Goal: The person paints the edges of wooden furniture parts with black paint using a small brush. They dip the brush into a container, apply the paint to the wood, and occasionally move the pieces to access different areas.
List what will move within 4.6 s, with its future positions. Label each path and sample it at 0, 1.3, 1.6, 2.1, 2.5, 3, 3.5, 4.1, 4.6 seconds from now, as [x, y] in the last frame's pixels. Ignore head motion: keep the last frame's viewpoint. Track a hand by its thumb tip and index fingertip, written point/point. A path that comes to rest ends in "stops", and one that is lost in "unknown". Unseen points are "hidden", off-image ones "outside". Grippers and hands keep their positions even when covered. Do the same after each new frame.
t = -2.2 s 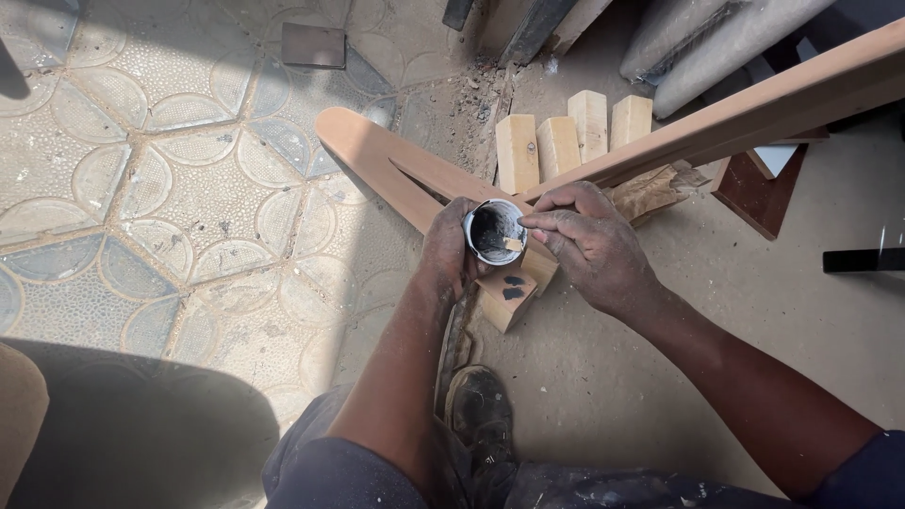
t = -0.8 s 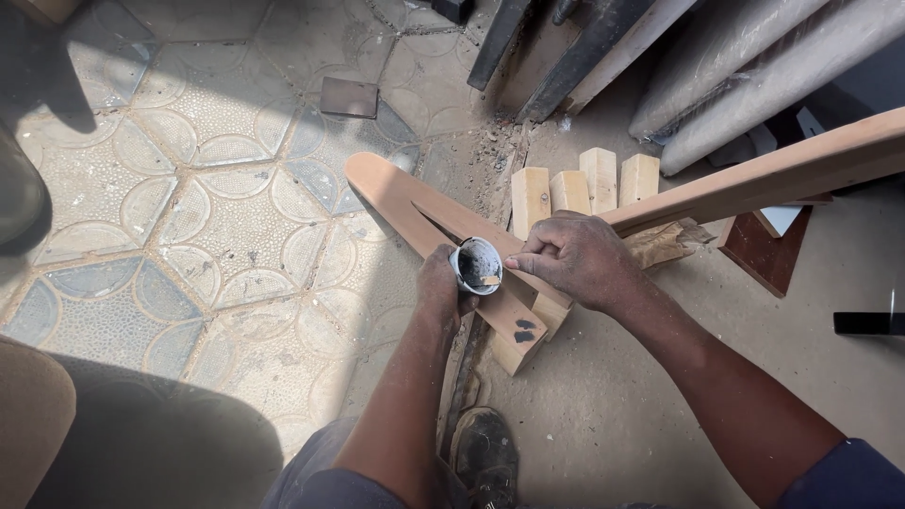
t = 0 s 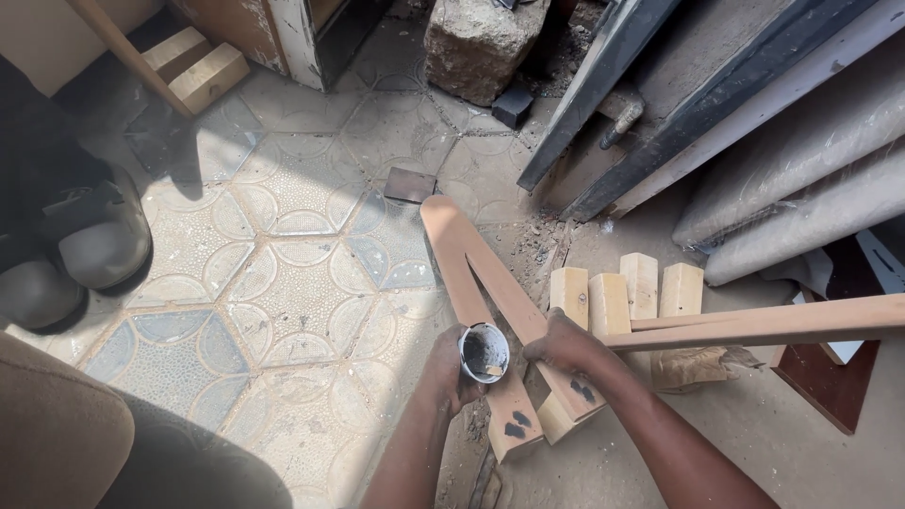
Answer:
small white cup of black paint: [484, 353] [461, 155] [432, 119] [475, 87] [465, 76] [378, 94] [168, 52] [140, 82] [247, 177]
V-shaped wooden furniture leg: [495, 304] [535, 89] [556, 103] [515, 80] [518, 98] [503, 3] stops
V-shaped wooden furniture leg: [141, 59] [141, 59] [141, 59] [141, 59] [141, 59] [141, 59] [141, 59] [96, 1] [299, 19]
left hand: [469, 330]/[481, 343] [437, 119]/[455, 130] [404, 89]/[429, 100] [443, 57]/[458, 81] [433, 56]/[449, 67] [339, 78]/[355, 90] [110, 56]/[139, 55] [101, 105]/[138, 100] [201, 200]/[209, 193]
right hand: [527, 354]/[548, 330] [545, 125]/[547, 133] [552, 131]/[557, 140] [536, 82]/[528, 101] [534, 91]/[532, 105] [421, 41]/[435, 59] outside outside outside

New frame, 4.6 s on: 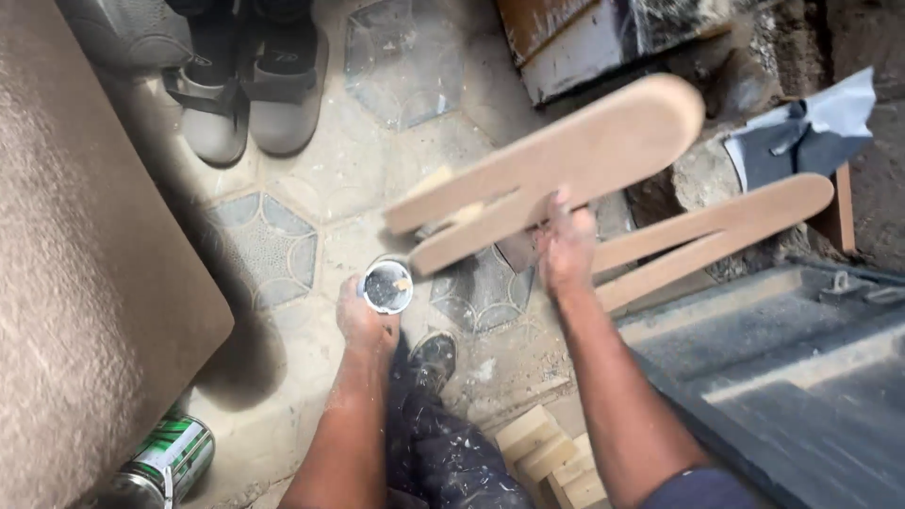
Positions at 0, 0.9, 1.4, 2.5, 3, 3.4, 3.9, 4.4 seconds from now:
small white cup of black paint: [387, 286] [327, 447] outside [303, 477] [403, 372] [426, 373] [416, 378] [430, 380]
V-shaped wooden furniture leg: [544, 173] [528, 355] [477, 385] [470, 369] [467, 351] [421, 402] stops
left hand: [353, 278]/[361, 274] [306, 412]/[325, 409] [262, 486]/[283, 485] [295, 446]/[317, 453] [405, 347]/[410, 349] [436, 346]/[438, 351] [428, 352]/[423, 371] [433, 348]/[427, 368]
right hand: [559, 177]/[552, 202] [529, 423]/[519, 431] [492, 433]/[476, 432] [489, 401]/[479, 395] [481, 370]/[472, 369] [444, 406]/[445, 396] [416, 390]/[410, 400] [430, 410]/[435, 398]

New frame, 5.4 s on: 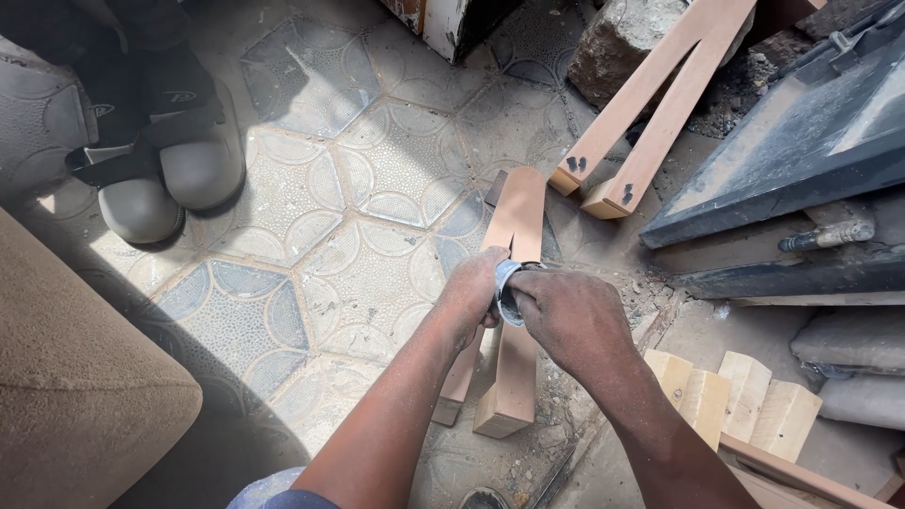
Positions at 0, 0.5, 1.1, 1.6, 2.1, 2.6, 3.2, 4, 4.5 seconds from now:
small white cup of black paint: [511, 290] [512, 291] [512, 283] [508, 289] [509, 313] [506, 333] [492, 336] [501, 334] [502, 331]
left hand: [503, 249]/[505, 274] [497, 255]/[504, 276] [485, 247]/[493, 272] [481, 255]/[487, 277] [480, 278]/[489, 301] [496, 296]/[488, 312] [484, 302]/[473, 311] [489, 305]/[482, 319] [493, 301]/[484, 314]
right hand: [523, 292]/[514, 285] [528, 295]/[528, 304] [539, 271]/[535, 270] [538, 282]/[530, 268] [546, 394]/[537, 384] [522, 395]/[516, 389] [516, 417]/[512, 402] [517, 385]/[510, 384] [505, 389]/[504, 381]

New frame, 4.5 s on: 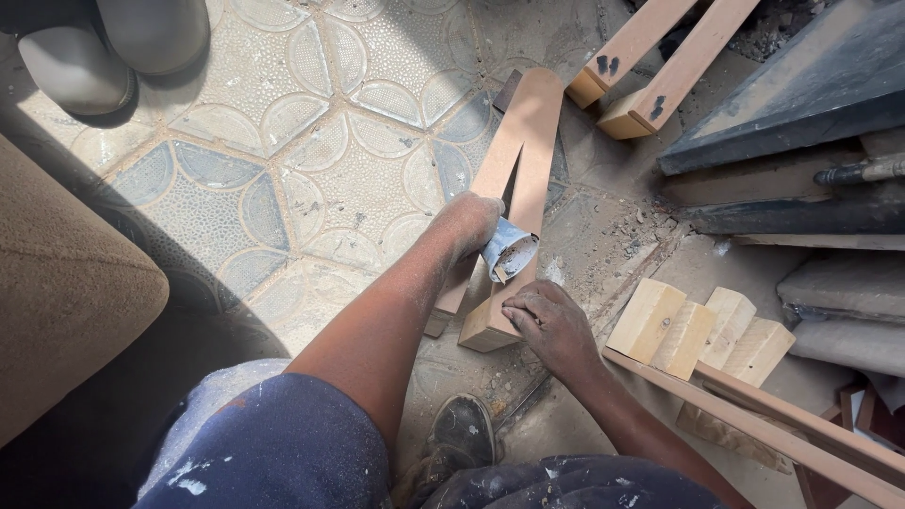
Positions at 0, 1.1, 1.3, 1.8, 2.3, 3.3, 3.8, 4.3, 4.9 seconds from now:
small white cup of black paint: [509, 250] [480, 224] [463, 219] [464, 212] [473, 210] [445, 191] [457, 216] [460, 208] [465, 204]
left hand: [504, 216]/[491, 231] [457, 187]/[456, 213] [436, 181]/[439, 210] [432, 168]/[438, 206] [443, 169]/[448, 199] [430, 154]/[432, 180] [446, 177]/[445, 198] [446, 174]/[448, 190] [434, 176]/[440, 190]
right hand: [507, 308]/[506, 301] [524, 290]/[523, 284] [487, 283]/[483, 279] [469, 288]/[453, 283] [460, 302]/[456, 291] [466, 209]/[466, 202] [435, 235]/[436, 223] [459, 210]/[457, 208] [495, 182]/[493, 176]

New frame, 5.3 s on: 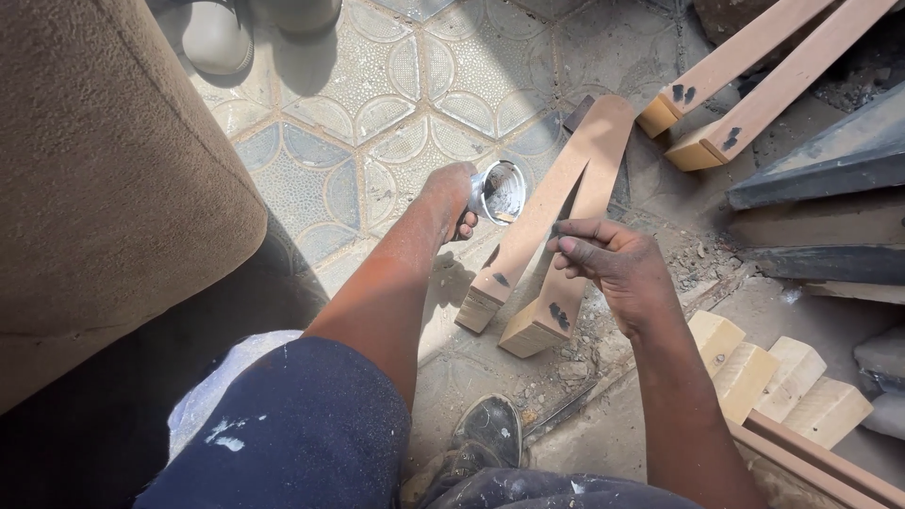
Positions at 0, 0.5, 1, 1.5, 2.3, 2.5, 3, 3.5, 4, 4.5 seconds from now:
small white cup of black paint: [499, 192] [513, 199] [517, 202] [509, 202] [517, 212] [534, 235] [552, 246] [546, 247] [542, 264] [542, 263]
left hand: [469, 175]/[475, 188] [484, 173]/[487, 191] [488, 172]/[490, 191] [484, 171]/[486, 189] [498, 179]/[499, 199] [519, 200]/[518, 220] [545, 209]/[538, 231] [536, 212]/[528, 231] [532, 227]/[523, 248] [531, 226]/[523, 248]
right hand: [563, 242]/[561, 229] [504, 285]/[496, 280] [492, 284]/[492, 281] [487, 305]/[485, 291] [605, 245]/[601, 249] [617, 248]/[611, 244] [582, 247]/[591, 240] [589, 287]/[582, 282] [560, 326]/[553, 320] [589, 303]/[581, 298]

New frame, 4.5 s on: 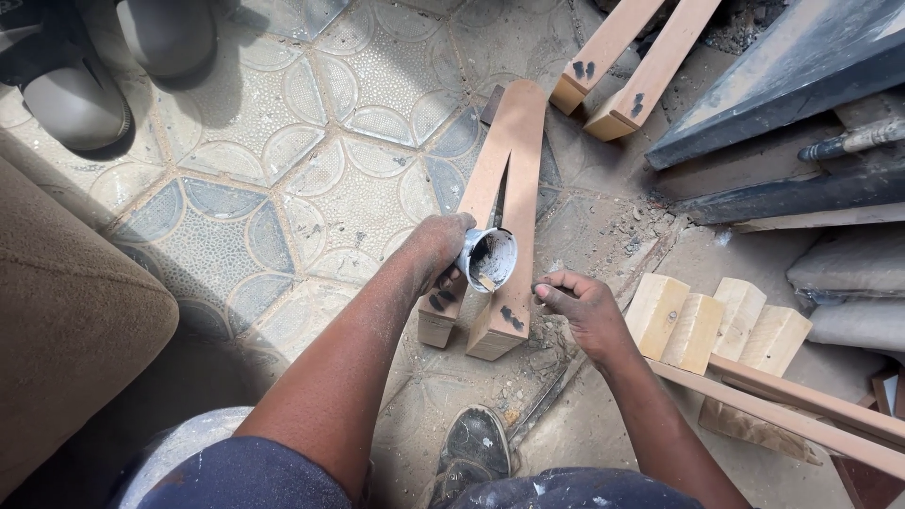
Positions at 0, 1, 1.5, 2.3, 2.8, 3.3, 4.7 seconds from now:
small white cup of black paint: [488, 259] [496, 257] [493, 260] [453, 244] [458, 239] [458, 246] [460, 255]
left hand: [465, 225]/[465, 249] [478, 222]/[476, 244] [481, 223]/[477, 248] [440, 205]/[440, 232] [445, 204]/[445, 226] [441, 212]/[439, 231] [439, 221]/[441, 244]
right hand: [540, 289]/[534, 284] [527, 245]/[532, 248] [531, 242]/[539, 249] [551, 243]/[552, 265] [548, 247]/[552, 234] [498, 279]/[492, 275] [526, 258]/[543, 234]

